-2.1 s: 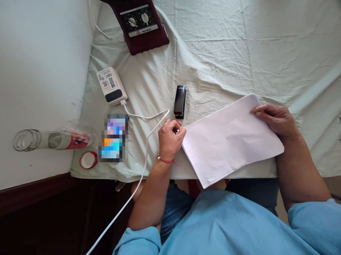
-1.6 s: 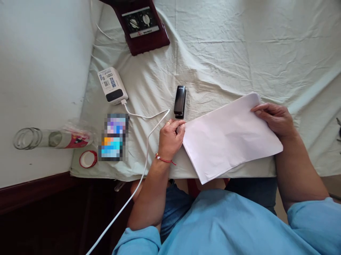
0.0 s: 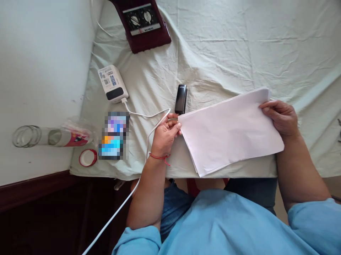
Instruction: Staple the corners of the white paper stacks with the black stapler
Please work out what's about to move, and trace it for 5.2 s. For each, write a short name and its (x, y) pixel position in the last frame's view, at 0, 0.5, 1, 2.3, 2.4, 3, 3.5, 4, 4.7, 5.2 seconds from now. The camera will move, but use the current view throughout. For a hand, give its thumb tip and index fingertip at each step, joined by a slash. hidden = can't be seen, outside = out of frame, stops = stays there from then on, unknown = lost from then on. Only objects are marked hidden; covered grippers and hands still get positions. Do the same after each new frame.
left hand: (183, 125)/(178, 117) (182, 124)/(180, 122) (181, 122)/(180, 125) (180, 122)/(181, 121) (181, 119)/(181, 121) (183, 125)/(174, 118) (185, 124)/(183, 128) (183, 124)/(183, 126) (186, 125)/(179, 116) (185, 124)/(181, 125)

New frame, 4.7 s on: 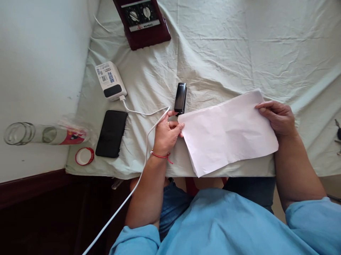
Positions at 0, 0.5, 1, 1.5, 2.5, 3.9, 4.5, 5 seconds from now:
left hand: (185, 125)/(179, 115) (185, 123)/(181, 125) (185, 122)/(181, 125) (180, 122)/(180, 128) (179, 122)/(177, 117) (175, 117)/(173, 118) (175, 117)/(172, 113) (179, 118)/(172, 111)

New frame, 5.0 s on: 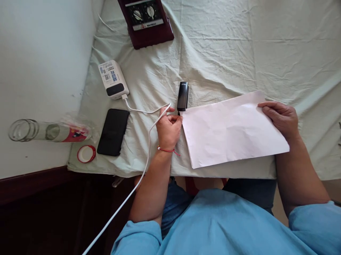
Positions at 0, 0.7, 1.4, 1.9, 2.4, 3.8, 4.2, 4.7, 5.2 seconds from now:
white paper stack: (233, 130) (222, 135) (225, 132) (224, 130) (229, 139) (237, 134) stops
black stapler: (183, 96) (183, 96) (183, 96) (183, 96) (184, 98) (186, 105) stops
left hand: (181, 118)/(174, 110) (174, 112)/(170, 113) (173, 116)/(179, 102) (176, 117)/(180, 102) (177, 118)/(181, 104) (185, 117)/(182, 110) (187, 120)/(187, 120) stops
right hand: (259, 109)/(258, 107) (254, 116)/(250, 115) unknown

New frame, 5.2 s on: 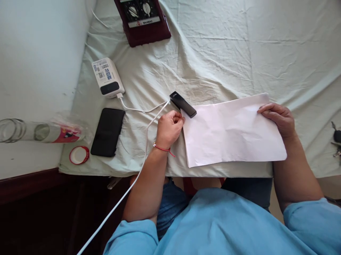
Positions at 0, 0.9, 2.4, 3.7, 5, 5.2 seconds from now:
white paper stack: (233, 132) (232, 131) (229, 133) (224, 127) (232, 131) (232, 132)
right hand: (260, 115)/(259, 112) (259, 111)/(257, 108) (253, 106)/(252, 106) (180, 93)/(176, 87) (207, 113)/(202, 112) (208, 112)/(201, 112)

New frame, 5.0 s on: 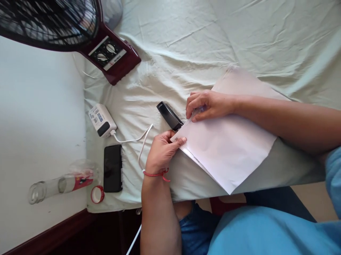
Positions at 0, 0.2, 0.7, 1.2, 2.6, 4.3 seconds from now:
left hand: (193, 140)/(178, 143) (193, 140)/(181, 140) (193, 139)/(181, 141) (182, 133)/(176, 141) (185, 133)/(179, 143) (186, 135)/(176, 145)
right hand: (189, 123)/(191, 120) (190, 121)/(190, 120) (188, 114)/(197, 116) (198, 113)/(204, 117) (198, 121)/(202, 120) (197, 119)/(200, 119)

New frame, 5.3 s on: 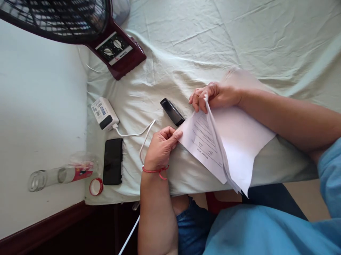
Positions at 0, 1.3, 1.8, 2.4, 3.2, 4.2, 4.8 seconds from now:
white paper stack: (233, 132) (232, 132) (231, 131) (231, 129) (232, 126) (233, 123) (232, 119)
left hand: (188, 130)/(176, 140) (188, 128)/(178, 136) (187, 128)/(178, 135) (182, 124)/(177, 138) (180, 129)/(180, 141) (178, 127)/(181, 140) (175, 128)/(179, 133)
right hand: (198, 111)/(205, 111) (206, 108)/(208, 110) (196, 116)/(191, 114) (191, 117)/(192, 119) (191, 115)/(199, 118) (191, 115)/(199, 114) (193, 110)/(199, 112)

